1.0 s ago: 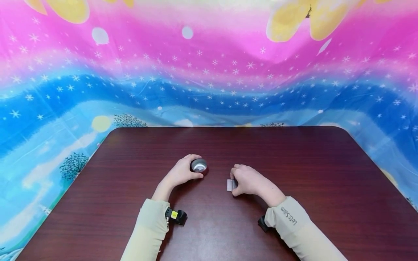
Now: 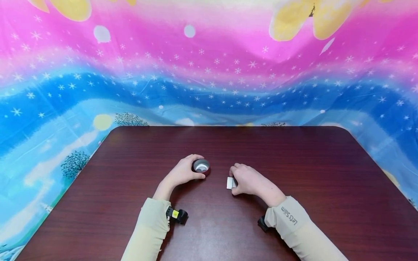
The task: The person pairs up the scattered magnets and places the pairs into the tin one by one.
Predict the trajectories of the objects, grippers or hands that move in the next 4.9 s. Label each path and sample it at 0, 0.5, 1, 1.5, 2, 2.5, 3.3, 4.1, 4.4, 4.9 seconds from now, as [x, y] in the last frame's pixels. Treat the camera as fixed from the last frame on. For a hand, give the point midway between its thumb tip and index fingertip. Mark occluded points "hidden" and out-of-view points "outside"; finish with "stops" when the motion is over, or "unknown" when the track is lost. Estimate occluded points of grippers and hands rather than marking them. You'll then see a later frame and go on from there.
small silver rectangular magnet pair: [231, 183] [231, 183] [230, 185] [228, 187] [227, 186] [227, 183] [222, 174] [212, 166] [211, 166] [208, 165]
right hand: [235, 184] [233, 184] [233, 186] [232, 188] [233, 188] [232, 185] [226, 175] [214, 167] [212, 166] [209, 167]

